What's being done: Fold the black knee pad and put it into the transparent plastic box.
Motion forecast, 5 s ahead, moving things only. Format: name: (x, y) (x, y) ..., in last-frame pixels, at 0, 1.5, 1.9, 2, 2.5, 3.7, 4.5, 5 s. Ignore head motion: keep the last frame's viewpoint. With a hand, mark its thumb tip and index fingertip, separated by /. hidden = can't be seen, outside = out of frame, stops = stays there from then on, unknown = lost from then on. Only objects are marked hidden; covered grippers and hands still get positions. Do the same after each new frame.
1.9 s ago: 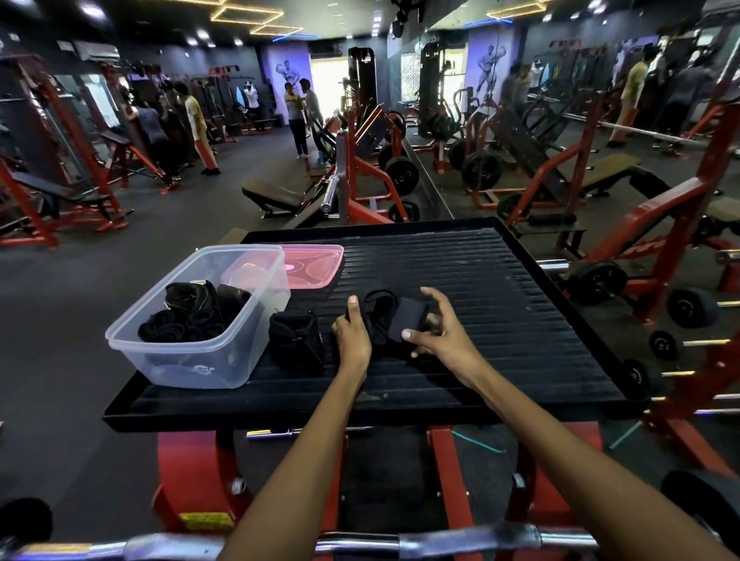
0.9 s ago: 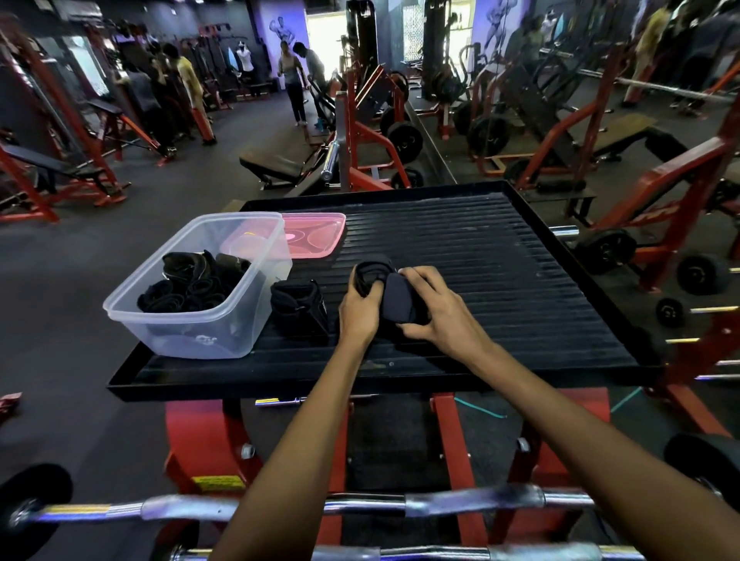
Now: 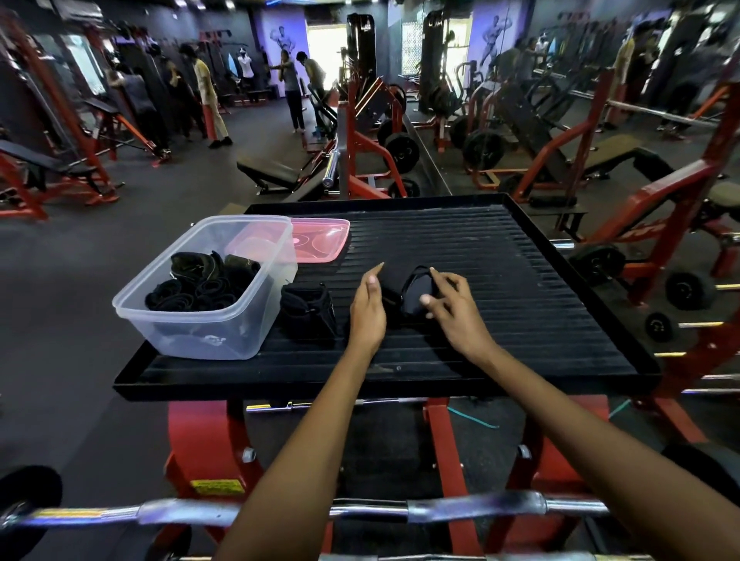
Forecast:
black knee pad: (407, 295) (398, 316) (405, 322) (406, 316) (408, 306) (308, 229) (252, 241) (266, 257)
rolled black knee pad: (309, 311) (309, 311) (309, 311) (309, 311) (309, 311) (220, 222) (164, 229) (162, 230)
left hand: (374, 276)/(384, 268) (386, 280)/(398, 278) (387, 285)/(402, 288) (385, 282)/(396, 287) (381, 289)/(376, 280) (234, 211)/(190, 200) (174, 225)/(152, 219) (182, 227)/(156, 219)
right hand: (422, 299)/(431, 269) (409, 321)/(406, 289) (402, 327)/(405, 294) (407, 319)/(407, 291) (390, 324)/(419, 286) (286, 235)/(321, 204) (245, 248)/(260, 234) (195, 200)/(219, 212)

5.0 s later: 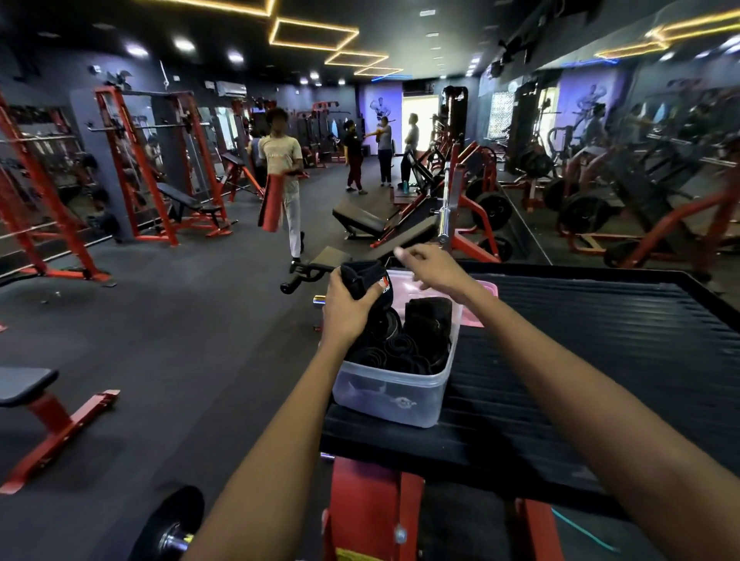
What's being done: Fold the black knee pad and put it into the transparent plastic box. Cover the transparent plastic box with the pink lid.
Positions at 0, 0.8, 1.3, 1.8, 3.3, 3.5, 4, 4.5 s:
rolled black knee pad: (365, 283) (403, 259) (386, 292) (381, 303) (404, 302) stops
pink plastic lid: (454, 301) (454, 301) (454, 301) (454, 301) (485, 298) (500, 286) (451, 217) (431, 253)
transparent plastic box: (395, 353) (397, 355) (398, 355) (398, 353) (399, 351) (411, 345) stops
left hand: (382, 283)/(354, 272) (357, 309)/(354, 304) (353, 309)/(346, 312) (353, 308)/(345, 311) (351, 322)/(353, 304) (362, 321)/(362, 302) (377, 306)/(363, 304) (387, 262)/(382, 274)
right hand: (394, 258)/(404, 270) (395, 262)/(408, 252) (376, 299)/(394, 281) (383, 312)/(393, 300) (470, 322)/(467, 314) (490, 287)/(487, 277) (475, 216)/(466, 186) (483, 250)/(472, 249)

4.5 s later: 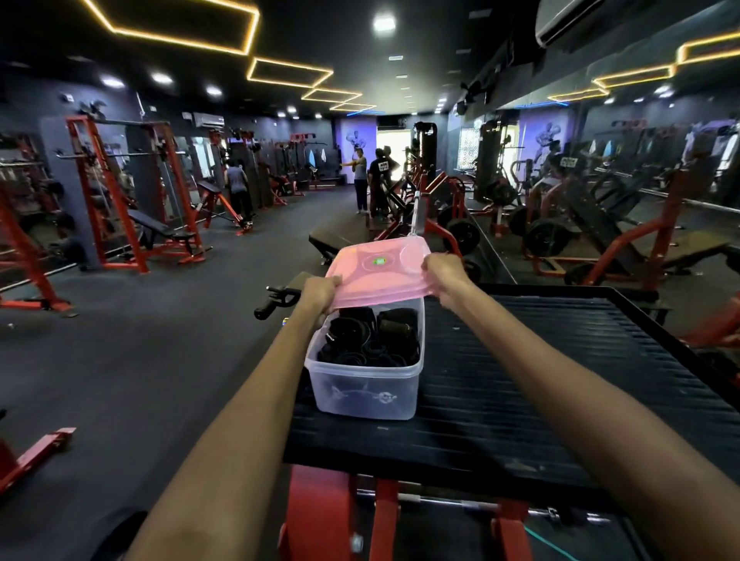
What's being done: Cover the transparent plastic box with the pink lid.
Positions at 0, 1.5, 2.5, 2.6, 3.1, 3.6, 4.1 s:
pink plastic lid: (379, 272) (369, 327) (375, 329) (376, 332) (380, 342) (379, 339) (372, 327)
transparent plastic box: (369, 357) (368, 365) (372, 364) (373, 368) (378, 377) (378, 374) (372, 364)
left hand: (340, 281)/(338, 292) (309, 341)/(300, 342) (340, 295)/(335, 302) (342, 287)/(338, 294) (349, 287)/(342, 297) (362, 284)/(341, 296) (360, 322)/(338, 316)
right hand: (424, 269)/(416, 268) (406, 335)/(408, 364) (410, 284)/(421, 293) (411, 277)/(420, 287) (417, 290)/(419, 295) (387, 293)/(414, 286) (390, 318)/(414, 311)

